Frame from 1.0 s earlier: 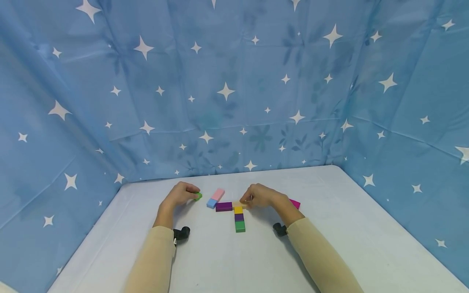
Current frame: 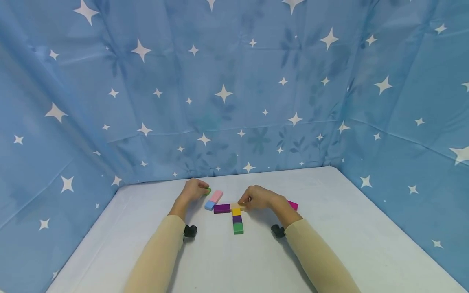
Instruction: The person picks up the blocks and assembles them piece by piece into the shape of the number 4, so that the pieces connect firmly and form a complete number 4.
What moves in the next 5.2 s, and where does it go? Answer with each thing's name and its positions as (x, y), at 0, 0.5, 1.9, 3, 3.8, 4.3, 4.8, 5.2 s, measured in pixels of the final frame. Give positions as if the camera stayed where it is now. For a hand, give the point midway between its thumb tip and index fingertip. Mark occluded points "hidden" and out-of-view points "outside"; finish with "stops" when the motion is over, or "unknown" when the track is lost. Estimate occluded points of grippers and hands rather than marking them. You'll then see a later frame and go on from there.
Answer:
small light green block: (207, 191) (211, 189) (217, 187) (220, 187) (222, 188) stops
left hand: (212, 189) (215, 187) (220, 186) (223, 187) (226, 188) stops

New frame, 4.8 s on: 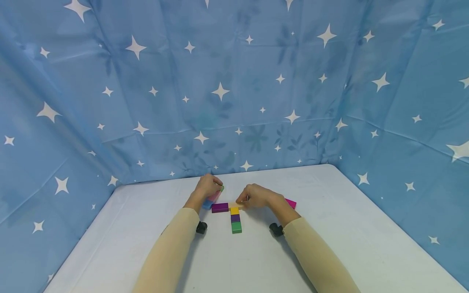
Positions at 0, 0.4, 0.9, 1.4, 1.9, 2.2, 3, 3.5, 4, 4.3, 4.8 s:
left hand: (226, 187) (226, 187) (226, 187) (226, 187) (225, 186) (225, 180) (229, 184) (227, 204) (227, 208) stops

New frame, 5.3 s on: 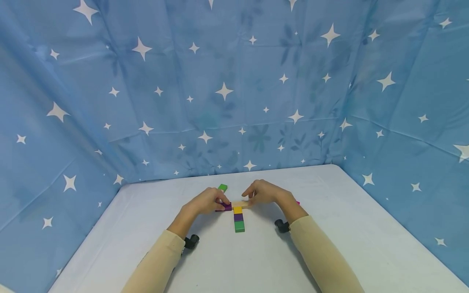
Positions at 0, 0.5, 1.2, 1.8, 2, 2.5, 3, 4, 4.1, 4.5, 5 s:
magenta rectangular block: (298, 203) (298, 203) (298, 203) (298, 203) (298, 203) (290, 203) (290, 204) (286, 203) (286, 203) (281, 203) (278, 204)
right hand: (249, 201) (253, 197) (268, 196) (280, 196) (285, 198) (287, 202) (288, 203) (285, 203) (284, 203) (280, 202) (278, 202)

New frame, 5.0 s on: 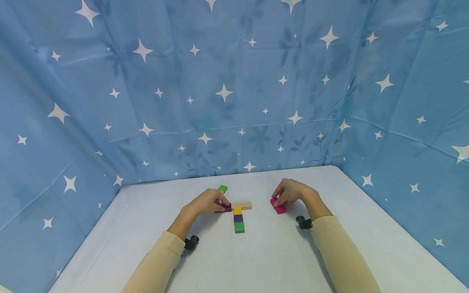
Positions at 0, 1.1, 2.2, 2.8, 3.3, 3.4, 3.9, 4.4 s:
magenta rectangular block: (278, 205) (273, 207) (271, 208) (270, 210) (266, 205) (265, 203) (262, 202) (262, 201)
right hand: (278, 203) (274, 207) (271, 209) (270, 210) (268, 204) (267, 203) stops

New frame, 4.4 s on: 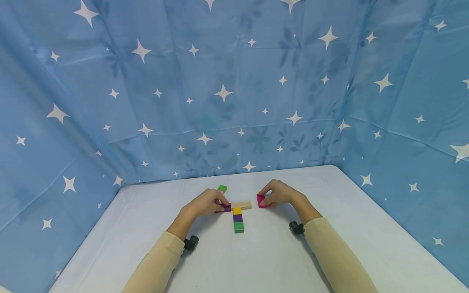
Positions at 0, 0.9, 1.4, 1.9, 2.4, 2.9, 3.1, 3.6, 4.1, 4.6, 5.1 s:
magenta rectangular block: (262, 201) (261, 200) (258, 199) (251, 193) (244, 193) (242, 194) (241, 194) (240, 195) (238, 195) stops
right hand: (265, 201) (264, 200) (261, 199) (253, 193) (246, 192) (244, 194) (243, 194) (242, 194) (241, 196) stops

